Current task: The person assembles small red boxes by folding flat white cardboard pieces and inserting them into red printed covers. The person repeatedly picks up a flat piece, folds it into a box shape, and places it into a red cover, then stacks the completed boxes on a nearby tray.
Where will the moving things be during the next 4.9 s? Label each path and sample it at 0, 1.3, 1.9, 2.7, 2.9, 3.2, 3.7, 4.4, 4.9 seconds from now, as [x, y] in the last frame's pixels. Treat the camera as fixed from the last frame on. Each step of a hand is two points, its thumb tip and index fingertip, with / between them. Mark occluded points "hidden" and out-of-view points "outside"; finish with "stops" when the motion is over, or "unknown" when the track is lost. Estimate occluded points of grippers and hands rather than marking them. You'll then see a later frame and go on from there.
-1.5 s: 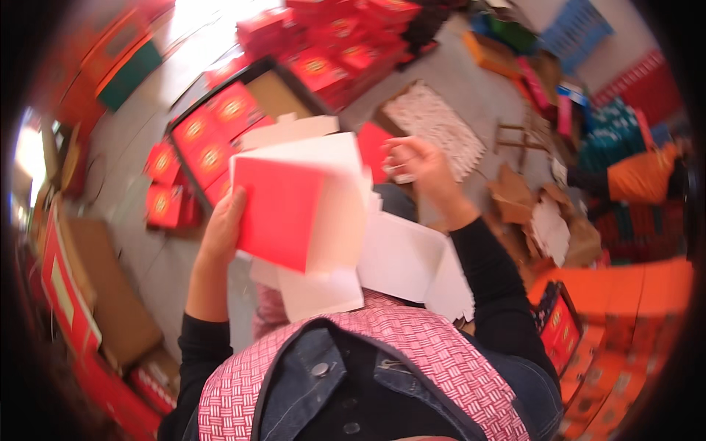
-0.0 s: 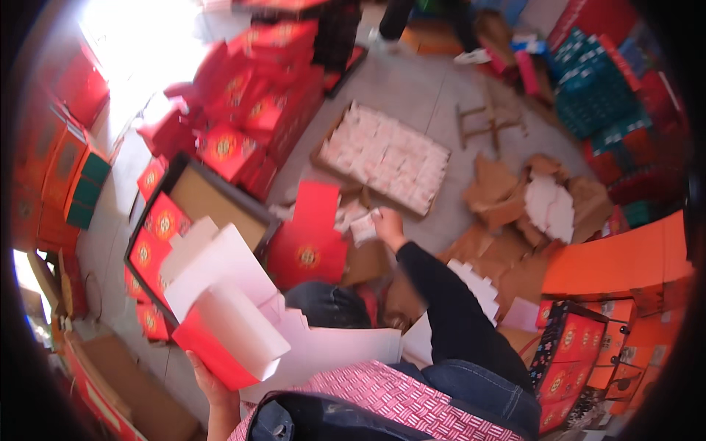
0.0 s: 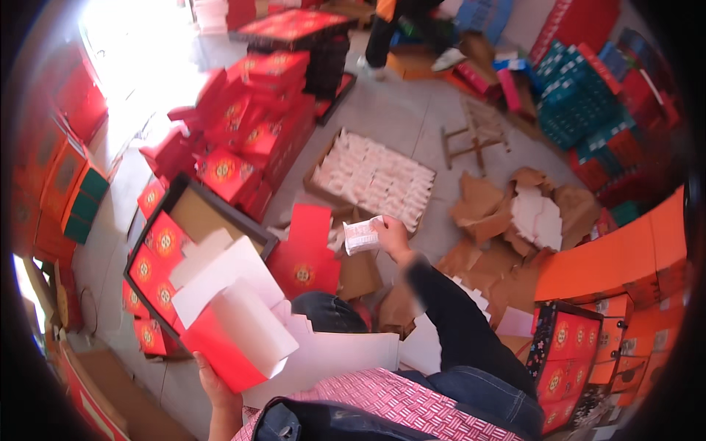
small red printed box: [237, 340] [295, 394] [290, 394] [296, 393] [293, 398] [288, 405] [286, 403] [290, 400] [298, 398]
left hand: [190, 351]/[210, 335] [255, 380]/[260, 362] [264, 380]/[268, 372] [268, 384]/[267, 373] [270, 389]/[256, 372] [276, 398]/[241, 370] [277, 397]/[250, 369] [270, 389]/[255, 378] [272, 388]/[257, 378]
right hand: [374, 221]/[374, 224] [316, 385]/[309, 350] [307, 380]/[287, 333] [290, 376]/[280, 362] [287, 384]/[263, 364] [286, 381]/[257, 374] [281, 381]/[262, 371] [285, 355]/[275, 345] [319, 361]/[310, 352]

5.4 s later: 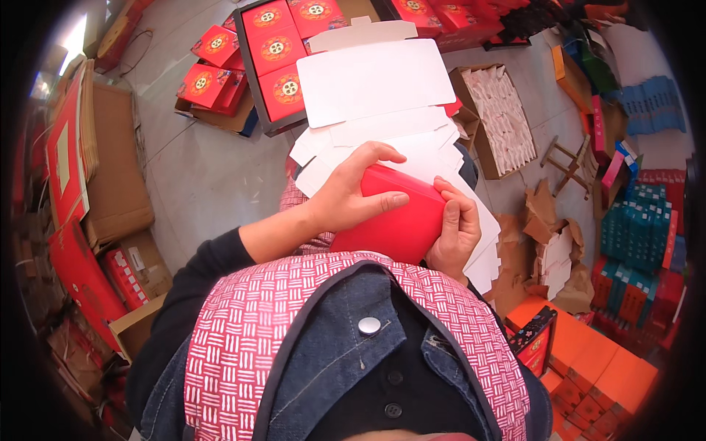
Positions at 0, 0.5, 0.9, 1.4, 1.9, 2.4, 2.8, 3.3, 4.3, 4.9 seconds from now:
small red printed box: [392, 215] [386, 202] [417, 77] [352, 27] [364, 32] [353, 1] [368, 6] [365, 7] [370, 8] [370, 11]
left hand: [403, 198]/[397, 166] [382, 156]/[380, 153] [349, 75]/[362, 74] [305, 26]/[309, 17] outside outside [346, 1]/[335, 3] [348, 3]/outside [360, 32]/outside [369, 33]/[360, 3]
right hand: [454, 202]/[442, 196] [441, 196]/[439, 169] [435, 116]/[433, 89] [461, 54]/[464, 37] [411, 25]/[398, 17] [447, 69]/[448, 61] [446, 73]/[446, 62] [444, 73]/[440, 61] [429, 71]/[422, 63] [427, 71]/[418, 65]

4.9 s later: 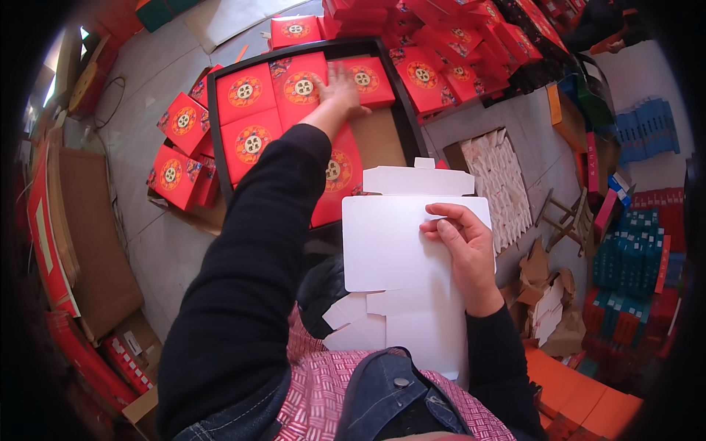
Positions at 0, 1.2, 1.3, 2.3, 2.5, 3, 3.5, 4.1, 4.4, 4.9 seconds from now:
small red printed box: [365, 82] hidden hidden [377, 189] [377, 189] [377, 189] hidden hidden hidden hidden
red and white folding box: [410, 281] [386, 268] [390, 268] [375, 298] [379, 252] [369, 256] [429, 249] [388, 329] [389, 332] [383, 332]
left hand: [364, 112]/[353, 69] [347, 244]/[365, 200] [348, 246]/[364, 201] [344, 297]/[363, 266] [298, 328]/[349, 327] [285, 366]/[323, 374] [373, 413]/[374, 419] [393, 389]/[403, 364] [398, 390]/[405, 368] [390, 390]/[391, 366]
right hand: [442, 223]/[432, 209] outside outside [480, 333]/[514, 317] [492, 225]/[498, 222] [454, 198]/[458, 194] [544, 391]/[552, 394] [447, 378]/[446, 370] [432, 381]/[416, 364] [416, 393]/[409, 366]

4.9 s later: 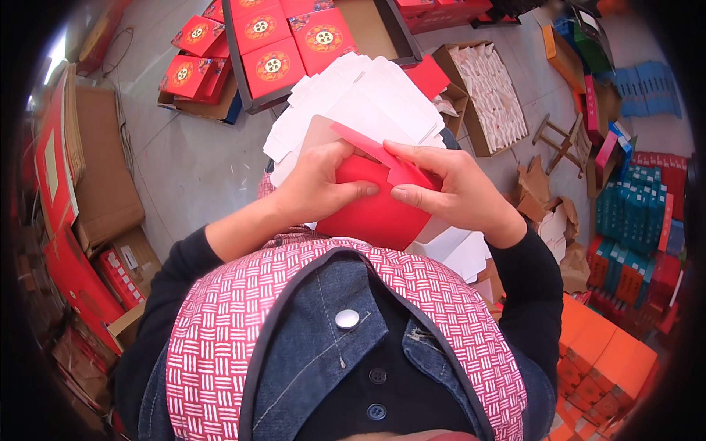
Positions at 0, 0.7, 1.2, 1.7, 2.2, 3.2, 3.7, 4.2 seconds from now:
red and white folding box: [375, 193] [375, 197] [370, 197] [364, 200] [367, 197] [362, 200] [359, 197] [358, 204]
left hand: [373, 191]/[372, 160] [368, 202]/[370, 164] [365, 208]/[366, 168] [360, 177]/[363, 158] [361, 161]/[370, 158] [361, 168]/[365, 163] stops
right hand: [401, 181]/[389, 145] [403, 170]/[382, 141] [401, 174]/[381, 142] [398, 178]/[379, 144] [412, 177]/[388, 147] [406, 178]/[385, 155] [408, 186]/[387, 159] [404, 203]/[383, 175]

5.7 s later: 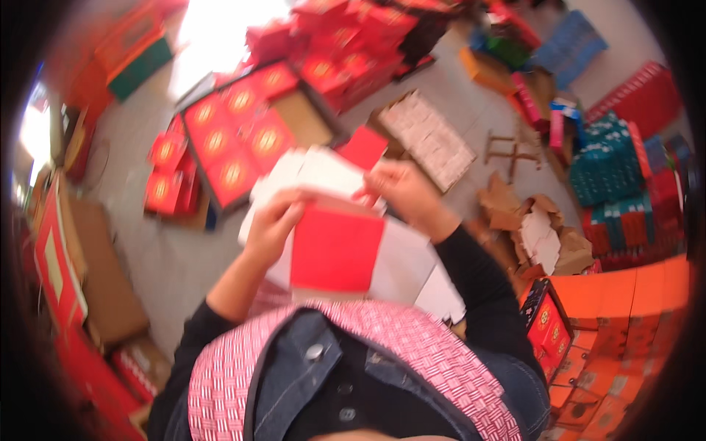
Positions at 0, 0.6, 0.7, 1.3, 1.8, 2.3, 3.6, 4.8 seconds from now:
red and white folding box: [336, 247] [335, 248] [335, 248] [339, 255] [334, 249] [329, 252] [315, 261] [314, 203]
left hand: [301, 209]/[309, 202] [308, 218]/[305, 191] [310, 220]/[306, 192] [315, 225]/[321, 212] [302, 217]/[306, 208] [304, 221]/[298, 211] [333, 246]/[312, 217] [262, 182]/[280, 185]
right hand: [365, 179]/[367, 193] [351, 207]/[337, 194] [351, 204]/[338, 192] [340, 212]/[334, 205] [369, 200]/[361, 192] [372, 205]/[362, 196] [349, 229]/[340, 223] [423, 182]/[424, 185]

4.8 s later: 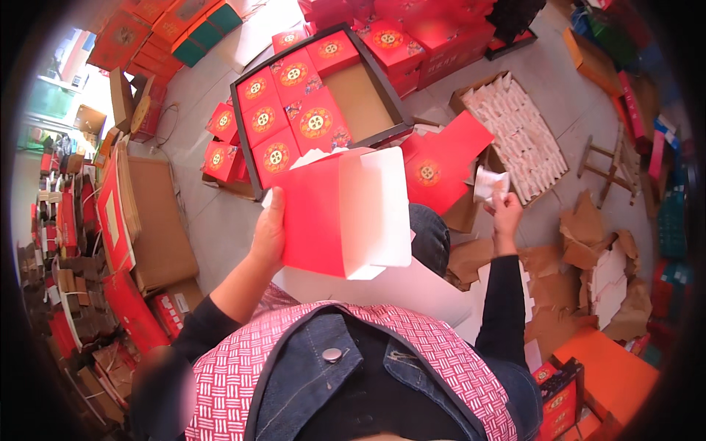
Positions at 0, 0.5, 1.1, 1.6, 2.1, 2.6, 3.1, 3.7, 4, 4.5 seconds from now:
red and white folding box: [336, 213] [342, 201] [326, 279] [335, 285] [342, 286] [343, 291] [344, 290] [335, 297] stops
small white sachet: [491, 185] [353, 223] hidden hidden hidden hidden hidden hidden hidden hidden
left hand: [273, 188]/[304, 185] [276, 192]/[312, 179] [293, 249]/[301, 216] [315, 265]/[322, 241] [326, 262]/[329, 244] [326, 269]/[328, 252] [313, 255]/[328, 246] [306, 250]/[322, 235] [310, 251]/[326, 243] [328, 274]/[330, 256]
right hand: [494, 193]/[495, 197] [383, 227]/[406, 204] [352, 284]/[390, 246] [376, 290]/[381, 257] [384, 277]/[378, 261] [346, 263]/[350, 252] [339, 258]/[331, 241] [346, 263]/[338, 240] [348, 267]/[339, 247] [347, 272]/[339, 255]

